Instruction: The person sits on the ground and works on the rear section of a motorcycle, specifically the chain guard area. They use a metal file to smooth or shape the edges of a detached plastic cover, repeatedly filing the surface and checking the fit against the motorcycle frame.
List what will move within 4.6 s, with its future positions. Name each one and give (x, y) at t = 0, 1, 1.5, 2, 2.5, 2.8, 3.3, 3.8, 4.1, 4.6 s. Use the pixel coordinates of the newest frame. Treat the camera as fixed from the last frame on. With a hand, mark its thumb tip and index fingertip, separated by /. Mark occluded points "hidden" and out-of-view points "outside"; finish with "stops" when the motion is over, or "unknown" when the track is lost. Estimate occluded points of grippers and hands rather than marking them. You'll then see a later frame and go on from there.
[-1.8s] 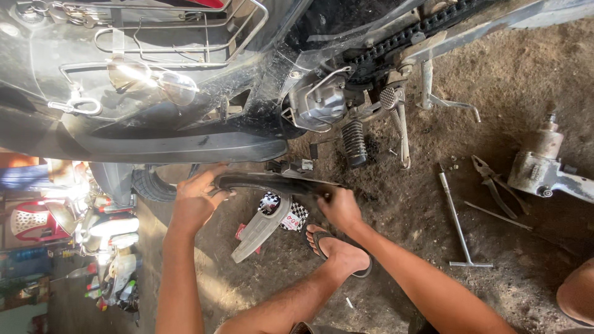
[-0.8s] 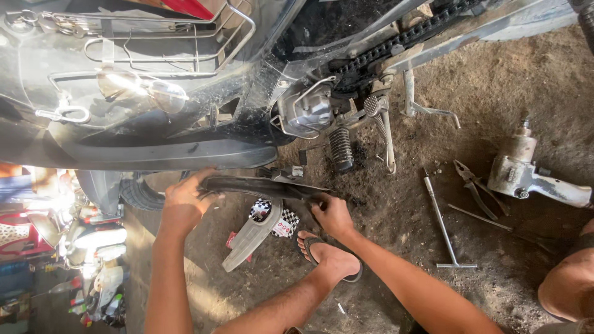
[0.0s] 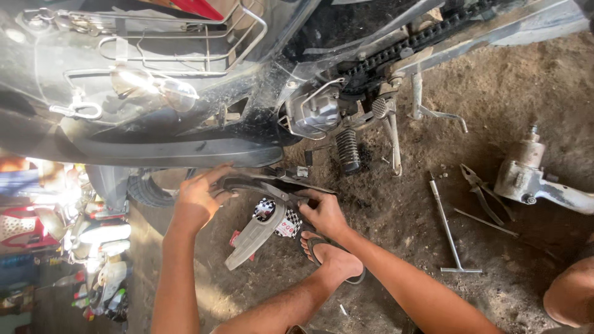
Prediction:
metal file: (286, 197) (278, 198) (287, 195) (287, 197) (287, 196) (289, 194) (287, 194) (289, 194) (312, 195) (270, 184)
right hand: (302, 204)/(297, 194) (294, 206)/(289, 195) (303, 207)/(300, 197) (304, 203)/(300, 196) (304, 203)/(300, 195) (304, 205)/(300, 196) (302, 202)/(300, 195) (306, 201)/(304, 194) (320, 198)/(317, 193) (290, 195)/(286, 185)

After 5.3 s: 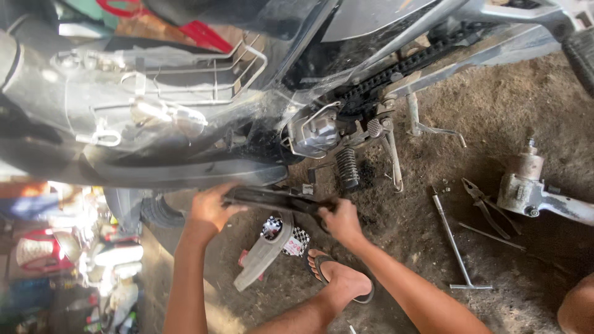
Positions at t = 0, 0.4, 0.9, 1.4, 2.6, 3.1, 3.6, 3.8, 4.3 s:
metal file: (314, 209) (268, 206) (330, 207) (320, 218) (294, 217) (257, 232) (266, 225) (262, 228) (329, 217)
left hand: (242, 207)/(241, 182) (244, 206)/(242, 181) (247, 210)/(242, 186) (240, 216)/(235, 196) (235, 219)/(238, 197) (233, 220)/(236, 201) (236, 220)/(239, 203) (238, 219)/(239, 201) (231, 218)/(233, 197)
right hand: (317, 208)/(316, 207) (289, 209)/(285, 201) (340, 212)/(338, 208) (325, 230)/(326, 225) (301, 231)/(299, 221) (278, 245)/(266, 233) (285, 235)/(274, 223) (280, 238)/(271, 227) (339, 228)/(336, 217)

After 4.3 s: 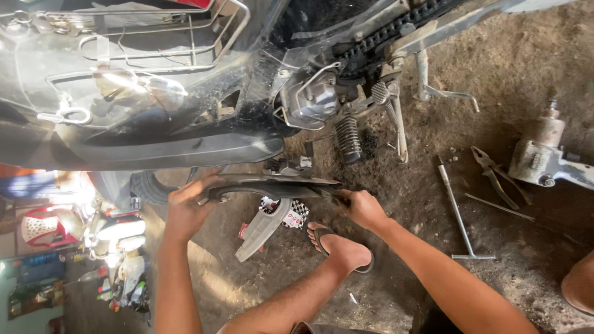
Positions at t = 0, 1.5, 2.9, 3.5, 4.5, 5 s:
dark plastic chain guard: (273, 186) (274, 195) (278, 190) (277, 184) (284, 192) (277, 193)
metal file: (329, 193) (343, 196) (328, 189) (323, 185) (344, 192) (340, 196)
left hand: (223, 199)/(222, 177) (232, 211)/(223, 188) (239, 203)/(233, 177) (243, 197)/(237, 168) (242, 205)/(244, 180) (232, 208)/(232, 186)
right hand: (339, 205)/(336, 192) (354, 198)/(350, 194) (344, 196)/(337, 192) (343, 183)/(335, 181) (359, 196)/(351, 190) (351, 204)/(348, 200)

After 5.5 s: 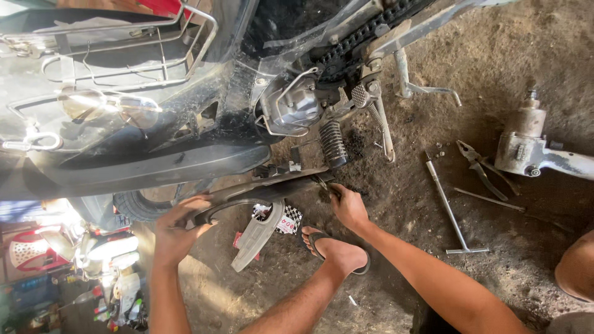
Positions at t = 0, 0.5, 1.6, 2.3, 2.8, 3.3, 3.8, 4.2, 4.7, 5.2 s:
dark plastic chain guard: (257, 190) (259, 183) (261, 190) (266, 191) (265, 185) (265, 190) (265, 187) (264, 187) (266, 190) (270, 189)
metal file: (326, 186) (327, 184) (345, 184) (342, 186) (343, 182) (343, 186) (298, 193) (317, 189) (333, 185) (332, 185)
right hand: (332, 196)/(330, 185) (335, 188)/(335, 184) (342, 189)/(342, 186) (343, 190)/(344, 187) (345, 191)/(344, 188) (345, 192)/(346, 188) (313, 198)/(310, 189) (323, 202)/(319, 195) (336, 191)/(336, 185) (338, 193)/(338, 190)

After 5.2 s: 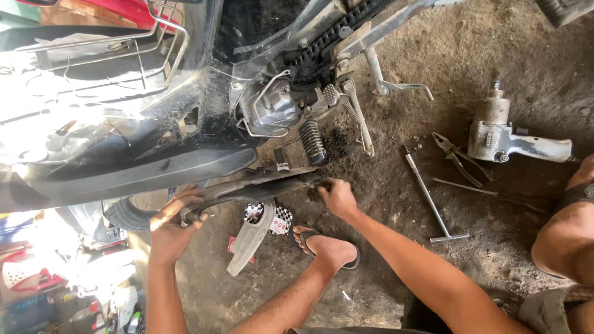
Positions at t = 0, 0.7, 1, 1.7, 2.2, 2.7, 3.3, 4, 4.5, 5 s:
dark plastic chain guard: (251, 187) (250, 186) (249, 189) (248, 187) (248, 185) (245, 185) (248, 187) (246, 189) (246, 189) (231, 200)
metal file: (315, 183) (300, 185) (291, 189) (281, 190) (275, 189) (291, 185) (277, 190) (325, 182) (333, 190) (330, 184)
left hand: (208, 215)/(201, 201) (210, 210)/(202, 196) (209, 211)/(201, 196) (211, 210)/(203, 196) (209, 210)/(203, 195) (208, 211)/(200, 196) (209, 213)/(203, 196) (208, 214)/(201, 199) (211, 215)/(204, 200) (186, 228)/(180, 213)
right hand: (321, 190)/(321, 187) (310, 192)/(310, 187) (301, 193)/(301, 188) (298, 192)/(297, 189) (292, 194)/(293, 188) (299, 191)/(302, 187) (292, 194)/(291, 191) (328, 191)/(334, 186) (333, 195)/(333, 191) (337, 195)/(339, 193)

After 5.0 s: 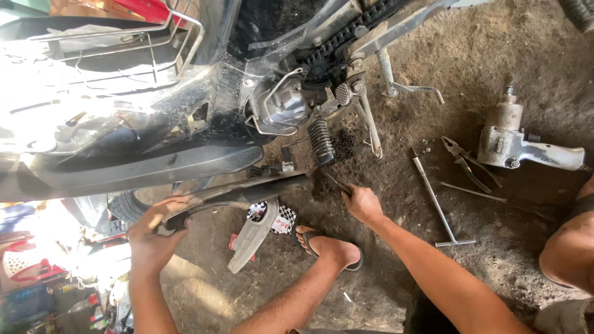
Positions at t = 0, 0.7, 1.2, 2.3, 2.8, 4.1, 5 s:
dark plastic chain guard: (239, 195) (248, 185) stops
metal file: (337, 183) (312, 189) (312, 187) (311, 189) (311, 189) (286, 192) (265, 203)
left hand: (193, 222)/(188, 206) (209, 210)/(212, 198) (208, 208)/(212, 198) (204, 211)/(211, 198) (203, 211)/(211, 197) (204, 209)/(208, 193) (205, 211)/(200, 187)
right hand: (343, 194)/(345, 192) (319, 196)/(316, 187) (319, 195)/(314, 187) (318, 194)/(313, 187) (318, 194)/(313, 187) (291, 196)/(283, 190) (276, 209)/(268, 200)

